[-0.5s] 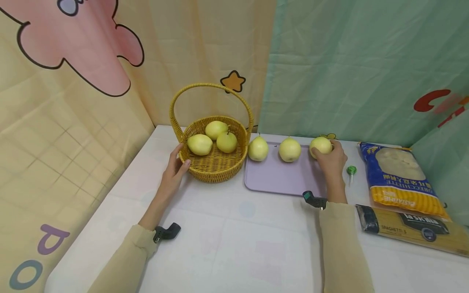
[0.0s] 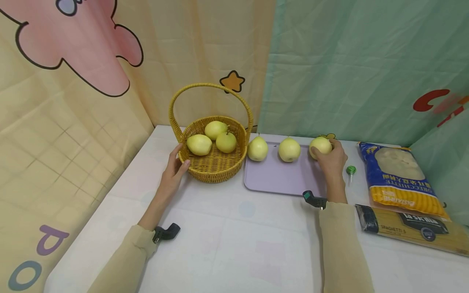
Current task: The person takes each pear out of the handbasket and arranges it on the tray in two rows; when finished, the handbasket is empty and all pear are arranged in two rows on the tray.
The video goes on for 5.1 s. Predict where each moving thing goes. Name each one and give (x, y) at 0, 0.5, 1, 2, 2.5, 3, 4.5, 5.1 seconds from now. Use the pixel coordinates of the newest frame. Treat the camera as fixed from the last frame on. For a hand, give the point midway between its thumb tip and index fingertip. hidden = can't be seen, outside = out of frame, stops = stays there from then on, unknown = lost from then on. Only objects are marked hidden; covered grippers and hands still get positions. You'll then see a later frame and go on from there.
right hand: (323, 143) (328, 133) (313, 122) (270, 121) (248, 129) (235, 138) (219, 131) (220, 132)

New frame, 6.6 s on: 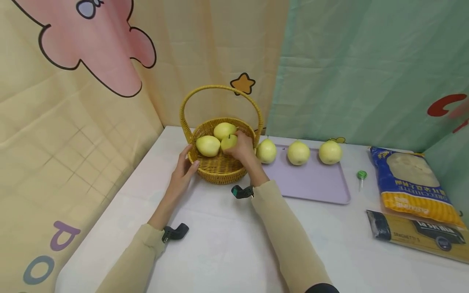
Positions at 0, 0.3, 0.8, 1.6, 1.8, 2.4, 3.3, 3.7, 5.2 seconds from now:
yellow-green pear: (229, 143) (228, 143) (229, 140) (240, 151) (246, 154) (258, 162) (267, 174) (264, 178) (263, 177)
right hand: (227, 142) (227, 140) (226, 138) (235, 149) (241, 153) (255, 160) (266, 175) (266, 180) (264, 170)

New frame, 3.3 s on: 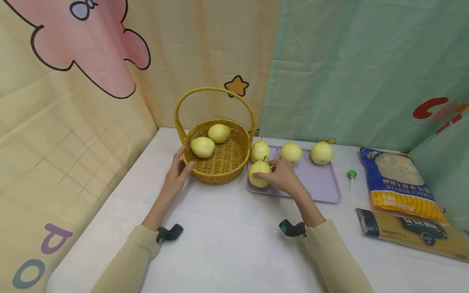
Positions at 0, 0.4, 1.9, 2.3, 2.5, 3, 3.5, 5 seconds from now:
right hand: (259, 175) (259, 180) (257, 171) (263, 157) (266, 150) (261, 148) (254, 149) (211, 142)

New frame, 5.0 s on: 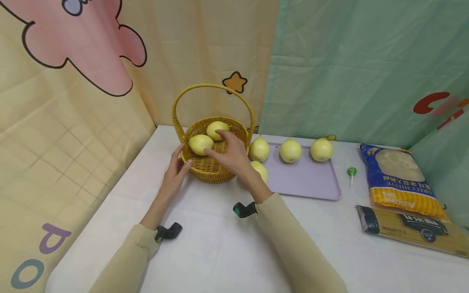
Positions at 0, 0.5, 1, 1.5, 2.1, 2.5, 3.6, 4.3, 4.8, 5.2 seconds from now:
yellow-green pear: (201, 145) (201, 145) (201, 145) (201, 145) (200, 144) (199, 145) (198, 149) (206, 144) (222, 143) (239, 144)
right hand: (209, 140) (205, 139) (201, 137) (201, 137) (198, 140) (195, 143) (194, 147) (200, 142) (217, 141) (233, 143)

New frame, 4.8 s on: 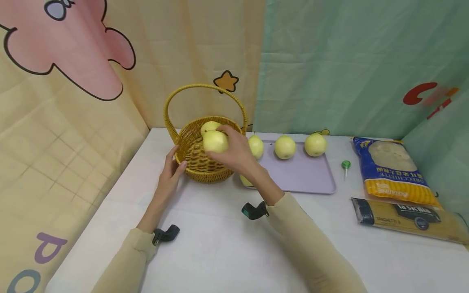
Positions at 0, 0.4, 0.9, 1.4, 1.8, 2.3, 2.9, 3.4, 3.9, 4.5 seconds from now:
yellow-green pear: (215, 142) (232, 143) (257, 150) (276, 164) (285, 171) (287, 176) stops
right hand: (210, 141) (226, 142) (252, 148) (274, 160) (284, 166) (285, 171) (289, 168) (297, 152) (279, 152) (241, 151)

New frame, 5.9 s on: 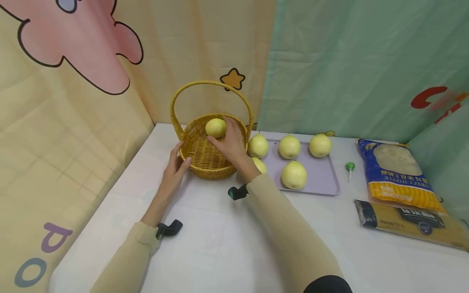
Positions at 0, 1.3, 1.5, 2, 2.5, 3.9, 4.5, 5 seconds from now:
yellow-green pear: (215, 128) (213, 128) (213, 128) (212, 130) (210, 133) (210, 134) (227, 143) (255, 147)
right hand: (214, 126) (209, 126) (209, 127) (208, 129) (208, 132) (207, 132) (221, 141) (251, 146)

